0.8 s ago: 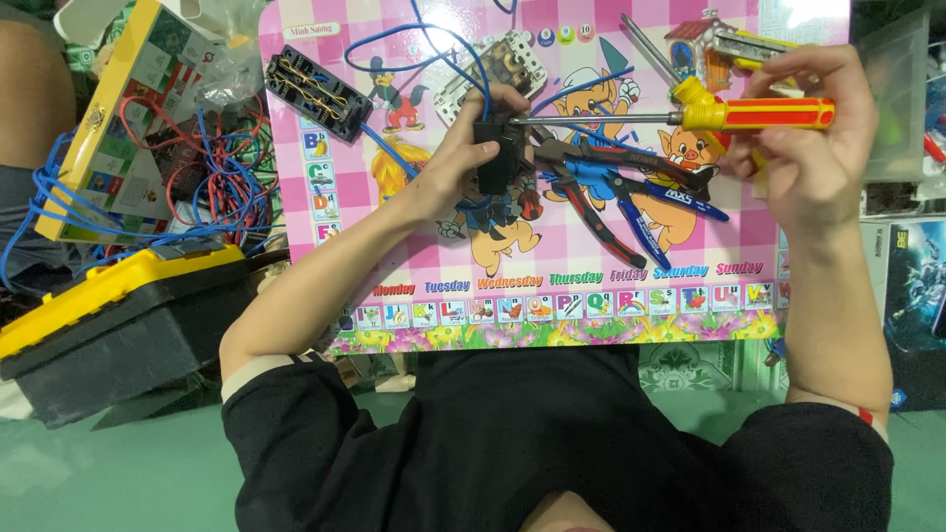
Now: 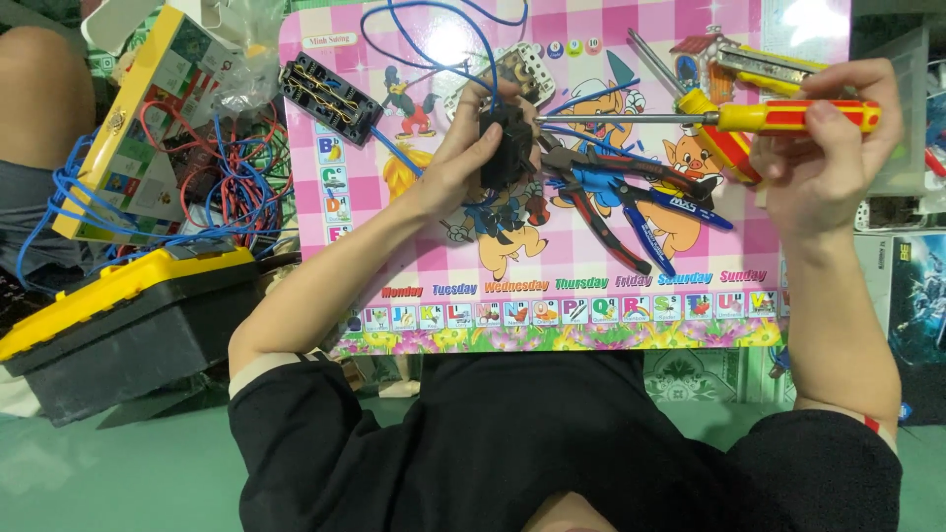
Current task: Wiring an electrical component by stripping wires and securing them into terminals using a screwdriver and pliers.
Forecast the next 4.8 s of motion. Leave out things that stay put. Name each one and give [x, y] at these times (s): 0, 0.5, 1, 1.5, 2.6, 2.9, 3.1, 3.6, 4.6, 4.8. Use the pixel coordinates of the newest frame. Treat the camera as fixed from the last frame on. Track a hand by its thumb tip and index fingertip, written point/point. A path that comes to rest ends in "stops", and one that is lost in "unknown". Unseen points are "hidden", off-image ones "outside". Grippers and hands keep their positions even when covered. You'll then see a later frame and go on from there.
long red and yellow screwdriver: [739, 117] [750, 121] [721, 135] [709, 143] [705, 150] [707, 141] [717, 133] [711, 132] [713, 127] [711, 136]
left hand: [502, 129]/[513, 94] [502, 132]/[530, 100] [510, 136]/[528, 103] [516, 147]/[509, 108] [521, 150]/[517, 115] [520, 149]/[515, 112] [526, 154]/[520, 117] [520, 146]/[513, 109] [526, 149]/[520, 110] [529, 152]/[522, 115]
right hand: [805, 110]/[808, 95] [825, 120]/[826, 110] [802, 132]/[802, 120] [769, 125]/[744, 124] [762, 113]/[724, 103] [787, 123]/[753, 74] [786, 108]/[786, 54] [776, 122]/[797, 53] [768, 121]/[783, 41] [788, 92]/[750, 72]

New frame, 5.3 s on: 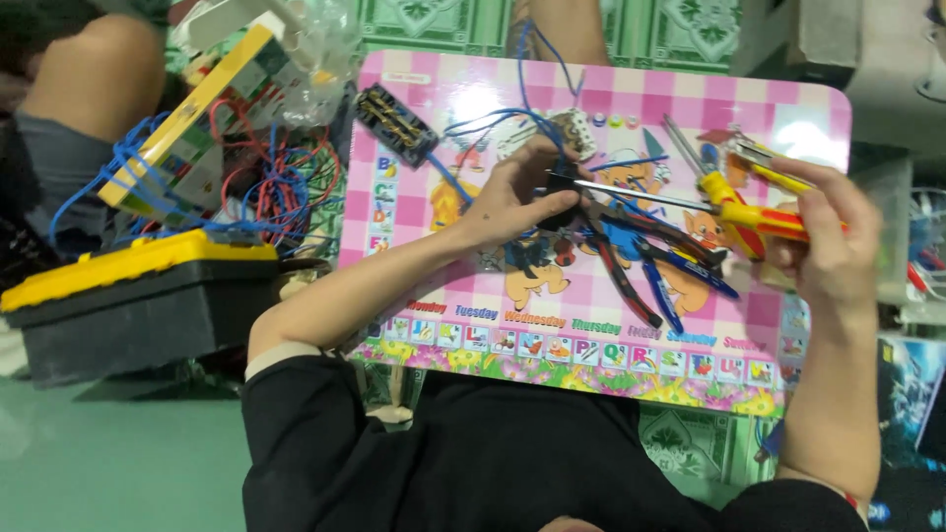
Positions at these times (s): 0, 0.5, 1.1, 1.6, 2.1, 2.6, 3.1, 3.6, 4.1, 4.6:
long red and yellow screwdriver: [730, 213] [737, 201] [742, 219] [737, 225] [746, 205] [767, 234] [748, 240] [778, 237] [794, 203] [773, 212]
black electrical component with blue wires: [559, 195] [554, 195] [559, 194] [558, 192] [559, 193] [567, 210] [556, 208] [544, 194] [554, 242] [557, 251]
left hand: [573, 194]/[574, 163] [571, 194]/[570, 161] [569, 187]/[574, 155] [563, 177]/[563, 160] [562, 176]/[561, 160] [565, 174]/[566, 174] [558, 169]/[560, 166] [543, 152]/[551, 147] [581, 197]/[576, 204] [590, 211]/[577, 145]
right hand: [804, 191]/[777, 166] [792, 205]/[801, 150] [783, 243]/[819, 195] [787, 252]/[808, 266] [829, 221]/[837, 196] [871, 274]/[874, 242] [838, 274]/[852, 258] [861, 280]/[890, 266] [888, 213]/[884, 184] [862, 211]/[877, 190]

